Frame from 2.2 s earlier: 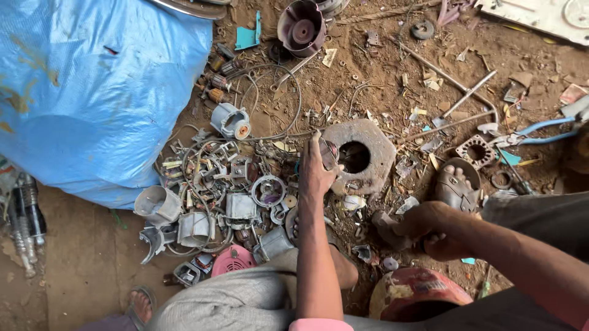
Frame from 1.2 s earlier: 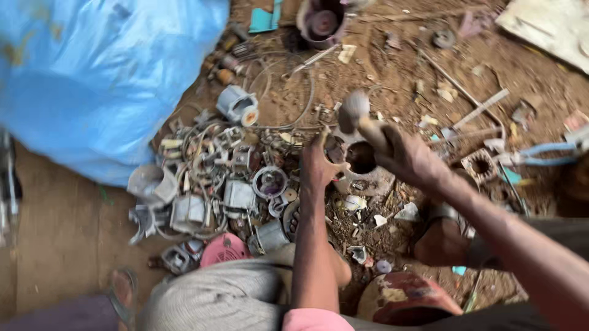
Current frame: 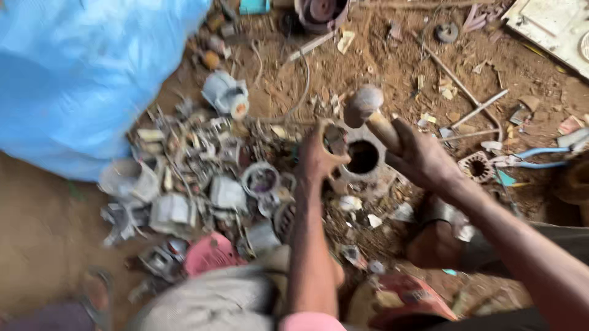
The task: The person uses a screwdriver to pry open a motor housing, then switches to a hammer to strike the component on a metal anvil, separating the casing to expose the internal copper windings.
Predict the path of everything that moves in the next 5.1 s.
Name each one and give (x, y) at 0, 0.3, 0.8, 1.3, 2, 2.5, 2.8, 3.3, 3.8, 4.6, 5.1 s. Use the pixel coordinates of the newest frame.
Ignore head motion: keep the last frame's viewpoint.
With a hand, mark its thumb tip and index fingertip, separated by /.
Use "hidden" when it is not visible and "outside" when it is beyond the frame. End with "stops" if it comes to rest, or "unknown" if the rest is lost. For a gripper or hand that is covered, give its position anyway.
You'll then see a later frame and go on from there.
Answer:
hammer with wooden handle: (379, 124) (410, 124) (395, 133) (394, 130) (382, 144) (374, 147) (399, 131) (409, 129) (382, 156) (446, 122) (386, 169)
motor stator with copper windings and coloured wires: (335, 140) (336, 142) (335, 144) (336, 143) (340, 143) (332, 142) (334, 148) (334, 144) (333, 150) stops
left hand: (348, 156)/(331, 123) (348, 159)/(332, 123) (349, 160)/(332, 123) (351, 162)/(334, 126) (329, 128)/(319, 117) (307, 121)/(322, 130) (309, 121)/(315, 125) (306, 121)/(316, 126) (310, 127)/(316, 129) (307, 122)/(318, 129) (306, 124)/(304, 129)
right hand: (390, 157)/(396, 133) (411, 150)/(411, 124) (389, 162)/(401, 135) (395, 167)/(406, 146) (390, 173)/(397, 153) (370, 168)/(382, 146) (407, 159)/(407, 145) (412, 163)/(416, 152) (390, 179)/(395, 171) (417, 169)/(423, 152) (390, 187)/(396, 176)

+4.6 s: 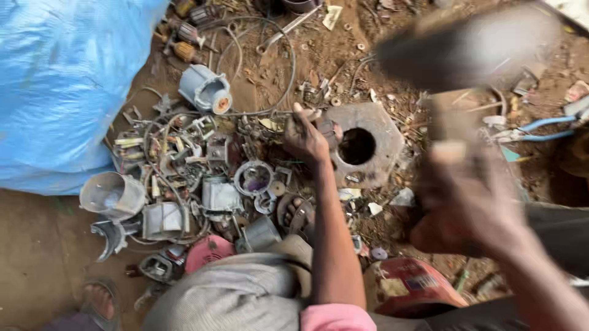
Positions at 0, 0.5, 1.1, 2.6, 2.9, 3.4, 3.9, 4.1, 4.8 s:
hammer with wooden handle: (453, 106) (384, 153) (364, 144) (428, 115) (428, 136) (429, 136) (387, 143) (404, 163) (409, 166)
motor stator with copper windings and coloured wires: (327, 134) (327, 139) (315, 130) (328, 136) (327, 133) (330, 134) (326, 135) (322, 139) (292, 138)
left hand: (298, 108)/(310, 114) (297, 110)/(295, 114) (288, 110)/(297, 112) (302, 104)/(314, 111) (296, 106)/(310, 109) (300, 105)/(314, 113) (297, 98)/(313, 105) (290, 98)/(309, 109) (253, 116)/(271, 116)
right hand: (421, 160)/(425, 138) (389, 174)/(394, 160) (373, 174)/(375, 167) (437, 146)/(429, 147) (399, 156)/(397, 152) (397, 155)/(394, 163) (384, 170)/(393, 154) (402, 192)/(412, 185) (410, 191)/(417, 190)

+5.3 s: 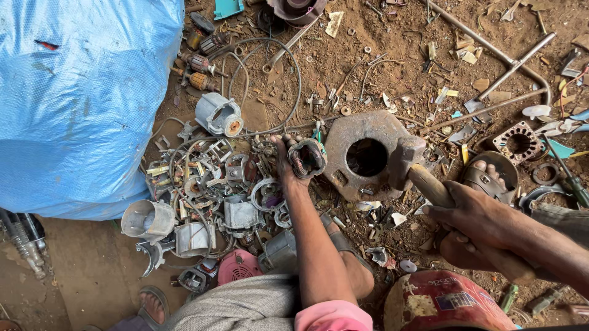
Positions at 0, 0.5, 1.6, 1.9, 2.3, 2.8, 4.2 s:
hammer with wooden handle: (425, 181) (420, 182) (414, 184) (414, 185) (417, 191) (412, 187) (412, 181)
motor stator with copper windings and coloured wires: (307, 158) (307, 161) (324, 162) (334, 162) (331, 153) (332, 154) (338, 160)
left hand: (271, 140)/(287, 138) (273, 142)/(286, 142) (291, 104)/(319, 117) (309, 104)/(332, 118) (311, 93)/(332, 111) (309, 105)/(325, 113) (311, 114)/(332, 120)
right hand: (426, 211)/(446, 207) (424, 215)/(445, 205) (424, 216)/(436, 207) (424, 215)/(441, 207) (422, 224)/(435, 212) (418, 216)/(436, 205) (417, 210)/(436, 203)

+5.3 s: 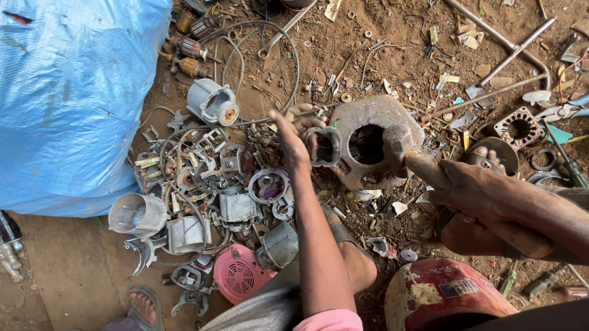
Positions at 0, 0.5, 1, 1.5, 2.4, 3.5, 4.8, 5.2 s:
motor stator with copper windings and coloured wires: (322, 146) (319, 148) (319, 148) (320, 149) (325, 145) (365, 145) outside (374, 324)
left hand: (268, 115)/(308, 107) (262, 124)/(298, 112) (261, 126)/(298, 113) (261, 125)/(299, 113) (262, 123)/(304, 110) (364, 133)/(372, 115) outside/(355, 300) outside/(362, 289)
right hand: (428, 197)/(446, 189) (430, 194)/(450, 188) (432, 198)/(450, 185) (427, 198)/(448, 190) (421, 188)/(440, 183) (422, 180)/(433, 183) (421, 182)/(435, 175) (424, 183)/(438, 175)

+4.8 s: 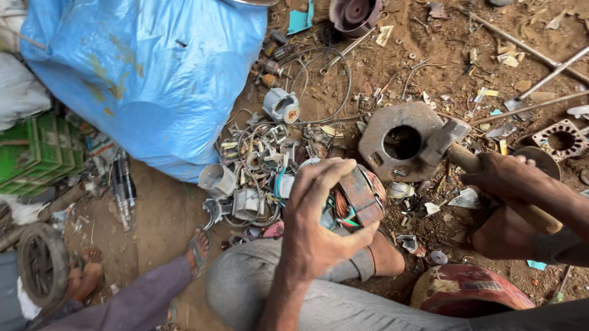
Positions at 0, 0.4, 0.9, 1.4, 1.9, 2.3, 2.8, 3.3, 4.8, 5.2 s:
hammer with wooden handle: (462, 157) (460, 159) (464, 165) (462, 164) (462, 166) stops
motor stator with copper windings and coloured wires: (357, 196) (368, 198) (361, 176) (366, 194) (366, 199) (367, 200) (373, 196) (396, 206) (398, 212) (398, 213)
left hand: (373, 222)/(352, 160) (387, 226)/(359, 165) (318, 174)/(359, 148) (311, 170)/(383, 162) (309, 173)/(386, 167) (311, 173)/(388, 167) (320, 173)/(383, 172) (359, 186)/(395, 172) (371, 221)/(403, 181) (373, 220)/(402, 183)
right hand: (459, 179)/(476, 177) (462, 181)/(480, 178) (460, 185)/(484, 183) (461, 185)/(482, 186) (460, 186)/(482, 187) stops

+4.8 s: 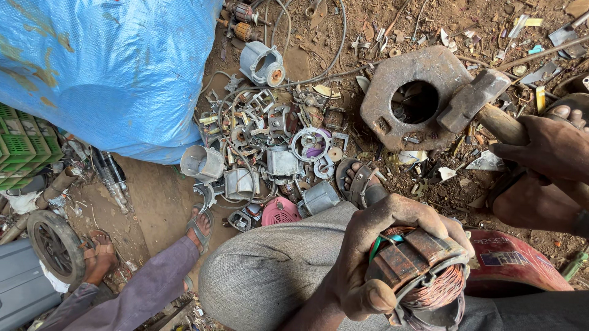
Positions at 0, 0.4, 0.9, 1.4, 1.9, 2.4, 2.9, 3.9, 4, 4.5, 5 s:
hammer with wooden handle: (499, 122) (497, 123) (497, 124) (499, 125) (496, 125) (496, 125) (497, 125) (499, 125) (497, 125) (536, 105) outside
motor stator with copper windings and coloured wires: (419, 274) (418, 273) (418, 272) (419, 267) (414, 250) (391, 222) (392, 221) (431, 225) (432, 226) (434, 180) (473, 102)
left hand: (375, 299)/(426, 207) (379, 299)/(424, 208) (386, 293)/(433, 223) (390, 280)/(433, 218) (354, 225)/(420, 202) (323, 180)/(415, 181) (328, 177)/(420, 184) (435, 296)/(422, 168) (453, 299)/(419, 174) (445, 215)/(438, 149) (505, 125)/(453, 67)
right hand: (492, 150)/(520, 145) (491, 151)/(519, 146) (491, 152)/(519, 149) (493, 153)/(521, 150) (493, 154)/(521, 151) (495, 152)/(522, 150) (493, 152)/(524, 148) (494, 152)/(524, 150) (494, 152)/(521, 148) (525, 130)/(520, 140) outside

